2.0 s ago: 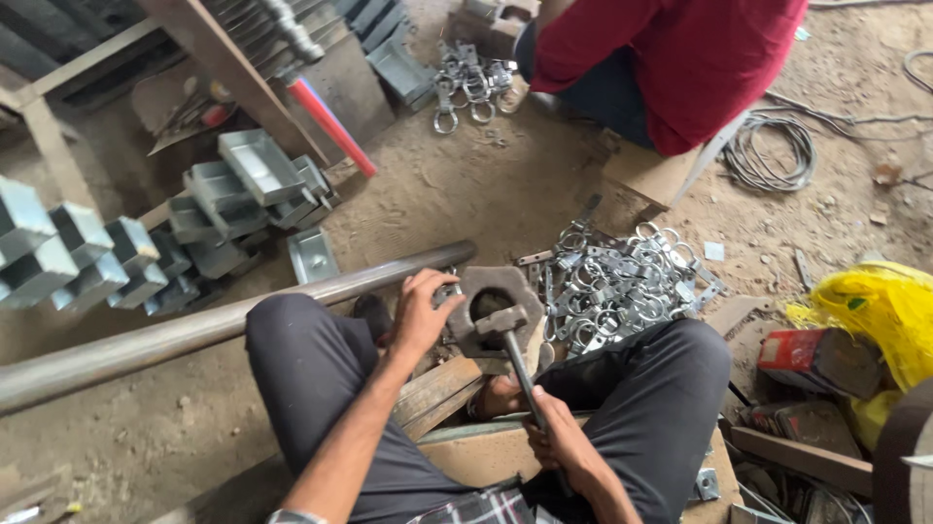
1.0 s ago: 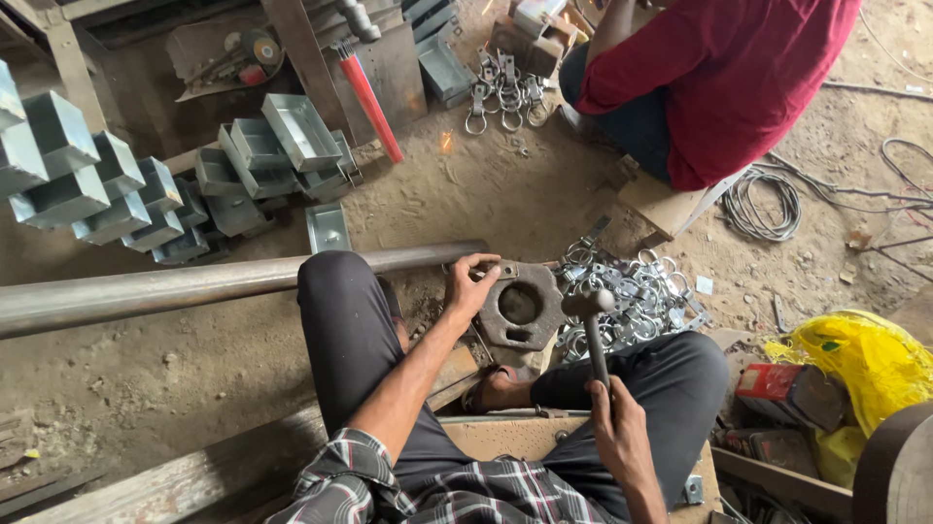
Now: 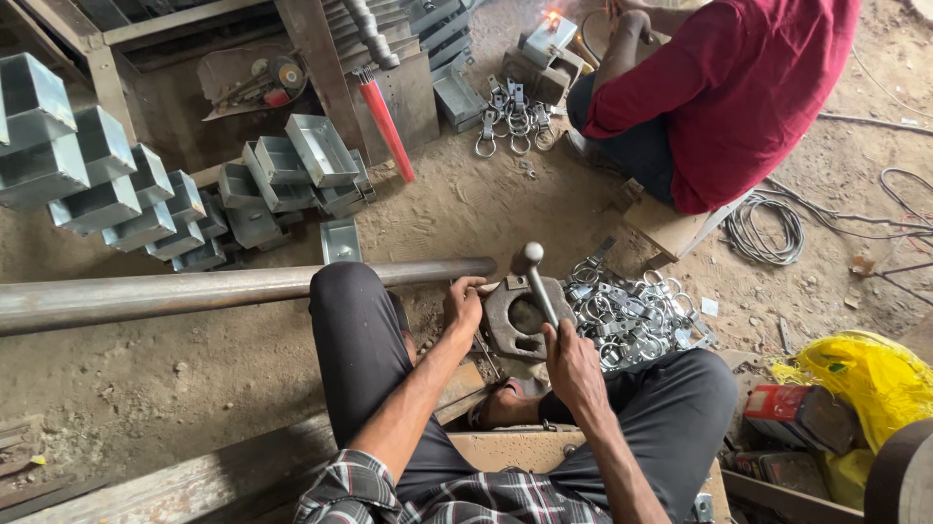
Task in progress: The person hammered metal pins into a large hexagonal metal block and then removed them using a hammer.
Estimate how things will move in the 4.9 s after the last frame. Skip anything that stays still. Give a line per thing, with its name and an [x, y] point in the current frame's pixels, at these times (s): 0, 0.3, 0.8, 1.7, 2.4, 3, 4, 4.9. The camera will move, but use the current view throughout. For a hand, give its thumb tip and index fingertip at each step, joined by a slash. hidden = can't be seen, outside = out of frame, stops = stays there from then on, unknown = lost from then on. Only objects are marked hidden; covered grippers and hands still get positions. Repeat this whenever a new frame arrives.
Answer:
ball-peen hammer: [541, 294] [556, 289] [568, 330] [549, 369] [565, 342] stops
left hand: [471, 289]/[484, 283] [463, 285]/[476, 278] [513, 292]/[503, 280] [506, 233]/[505, 229] [477, 208]/[479, 210] [471, 208]/[472, 214] [502, 279]/[499, 274] [505, 300]/[489, 295]
right hand: [544, 331]/[557, 337] [556, 335]/[565, 335] [578, 368]/[575, 387] [578, 407]/[566, 398] [522, 378]/[518, 364] [448, 462]/[430, 420] [565, 299]/[566, 286] [568, 317]/[560, 304]

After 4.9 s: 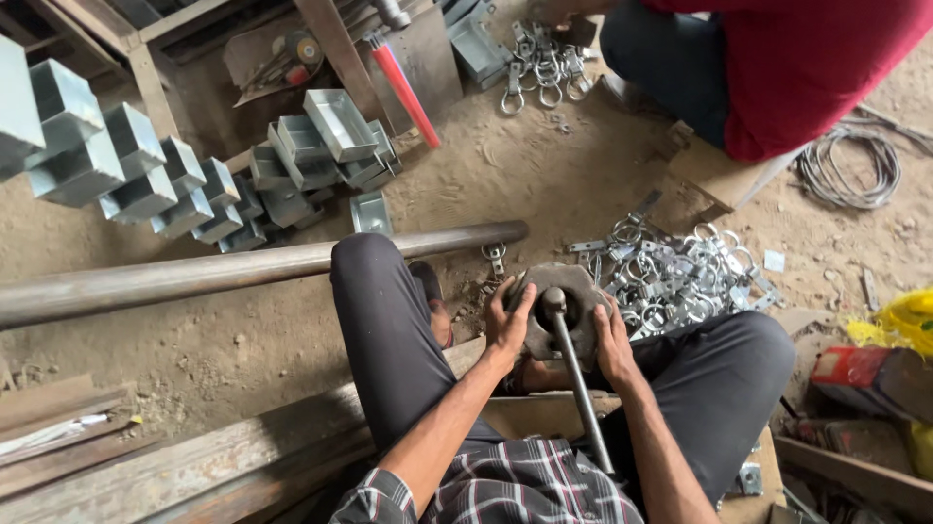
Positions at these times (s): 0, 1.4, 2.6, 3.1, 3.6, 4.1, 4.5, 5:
ball-peen hammer: [574, 367] [574, 367] [574, 367] [574, 367] [584, 352] [573, 356] [537, 289] [518, 289]
small shiny metal clip: hidden hidden [708, 370] [629, 324] [616, 371] [620, 363] [622, 364] [562, 346]
left hand: [530, 291]/[517, 284] [513, 296]/[514, 272] [529, 279]/[530, 263] [553, 355]/[587, 341] [603, 399]/[602, 399] [585, 417]/[577, 417] [523, 298]/[525, 297] [475, 275]/[473, 277]
right hand: [599, 308]/[592, 293] [788, 519]/[818, 499] [719, 380]/[730, 372] [632, 332]/[638, 322] [626, 377]/[631, 367] [622, 370]/[629, 364] [620, 370]/[627, 363] [574, 353]/[575, 338]

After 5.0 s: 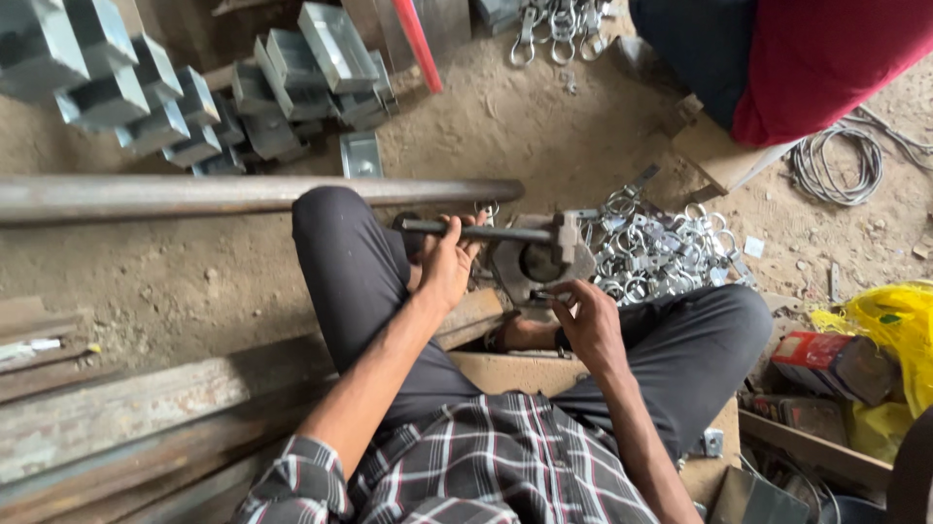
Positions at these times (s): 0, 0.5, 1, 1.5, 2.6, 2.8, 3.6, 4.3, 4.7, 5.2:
ball-peen hammer: [503, 234] [507, 235] [509, 236] [513, 236] [504, 231] [506, 231] [627, 329] [652, 359] stops
steel punch: hidden hidden hidden [536, 359] [459, 273] [462, 274] [530, 256] [545, 263] [539, 267] [538, 273]
left hand: [457, 219]/[455, 222] [459, 221]/[461, 218] [459, 221]/[461, 236] [529, 311]/[532, 304] [484, 277]/[476, 275] [487, 276]/[484, 274] [543, 264]/[545, 255] [556, 271]/[556, 260] [548, 276]/[551, 264] [547, 285]/[551, 272]
right hand: [554, 302]/[556, 287] [544, 373]/[545, 352] [529, 386]/[526, 383] [561, 368]/[563, 355] [496, 229]/[497, 225] [510, 208]/[511, 225] [633, 339]/[629, 309] [672, 363]/[659, 335] stops

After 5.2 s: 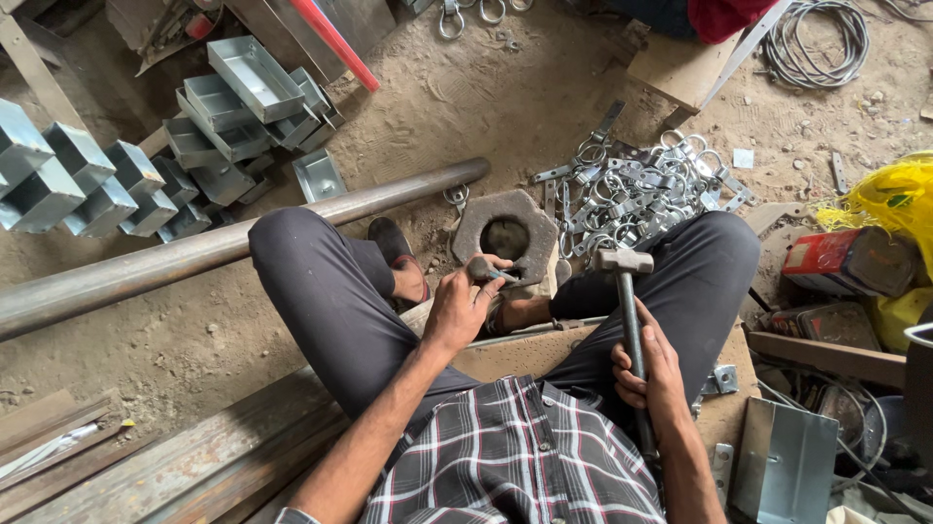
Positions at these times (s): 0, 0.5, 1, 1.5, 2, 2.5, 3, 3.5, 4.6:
steel punch: [490, 271] [477, 252] [498, 259] [477, 243] [501, 235] [503, 240] [514, 239] [502, 236] [516, 244]
left hand: [502, 281]/[503, 267] [490, 262]/[480, 252] [505, 275]/[496, 259] [486, 247]/[486, 234] [515, 248]/[514, 229] [518, 251]/[513, 235] [524, 255]/[518, 230] [516, 247]/[508, 231] [529, 262]/[520, 237]

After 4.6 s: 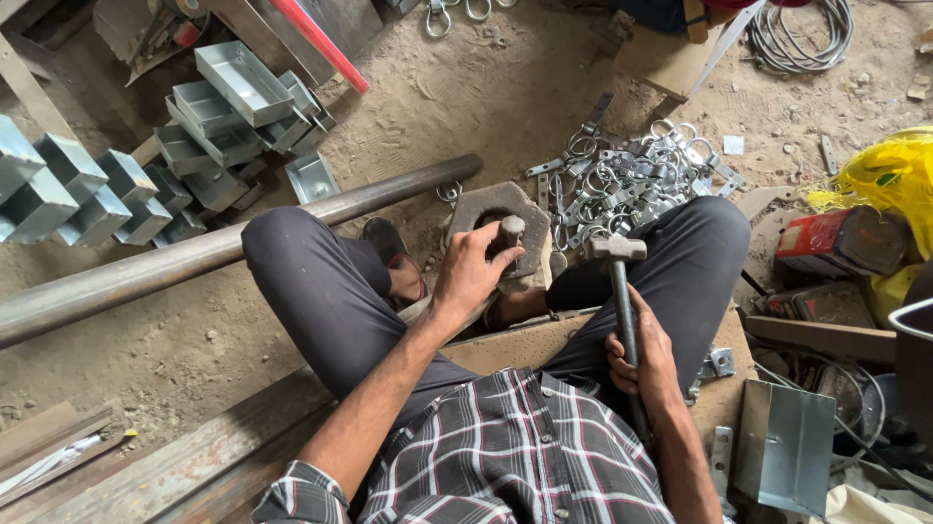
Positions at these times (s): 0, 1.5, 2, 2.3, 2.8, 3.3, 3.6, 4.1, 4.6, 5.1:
ball-peen hammer: [624, 313] [626, 313] [615, 296] [604, 273] [554, 264] [615, 302] [636, 310] stops
steel punch: [510, 236] [501, 243] [501, 240] [503, 241] [505, 246] [479, 233] [490, 242] [500, 224] [516, 229] [520, 232]
left hand: [523, 253]/[513, 229] [515, 256]/[507, 233] [514, 254]/[506, 234] [515, 256]/[508, 234] [517, 261]/[509, 239] [492, 246]/[492, 232] [502, 257]/[496, 244] [512, 241]/[504, 221] [527, 248]/[520, 228] [529, 251]/[522, 227]
right hand: [645, 310]/[625, 283] [648, 310]/[626, 283] [608, 326]/[625, 282] [602, 316]/[620, 259] [575, 314]/[562, 250] [614, 348]/[633, 299] [628, 347]/[651, 304] [624, 350]/[642, 306] stops

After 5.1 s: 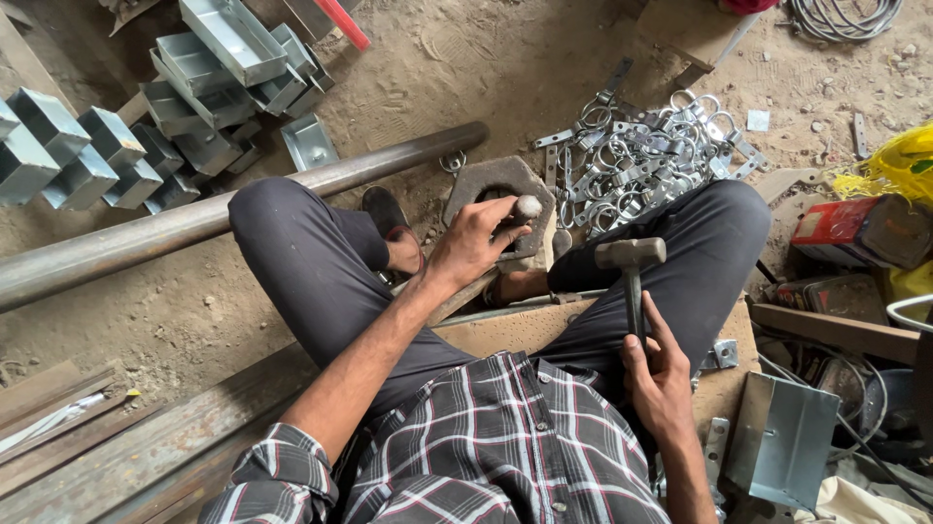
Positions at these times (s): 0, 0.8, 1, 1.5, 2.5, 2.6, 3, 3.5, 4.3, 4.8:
ball-peen hammer: [634, 300] [636, 301] [632, 302] [579, 267] [557, 260] [576, 253] [553, 263] [541, 259] [543, 292] [569, 283]
steel punch: [523, 213] [514, 199] [525, 218] [521, 231] [510, 225] [514, 225] [498, 245] [489, 242] stops
left hand: [532, 234]/[526, 208] [523, 218]/[516, 198] [532, 234]/[530, 210] [530, 249]/[529, 222] [525, 239]/[523, 216] [521, 241]/[521, 220] [504, 252]/[510, 233] [497, 251]/[501, 229] [494, 249]/[496, 215] [495, 247]/[496, 214]
right hand: [627, 339]/[648, 295] [629, 341]/[649, 299] [625, 341]/[647, 296] [582, 317]/[596, 259] [574, 303]/[583, 247] [577, 301]/[584, 247] [566, 312]/[571, 256] [560, 314]/[558, 256] [553, 325]/[549, 289] [568, 300]/[574, 266]

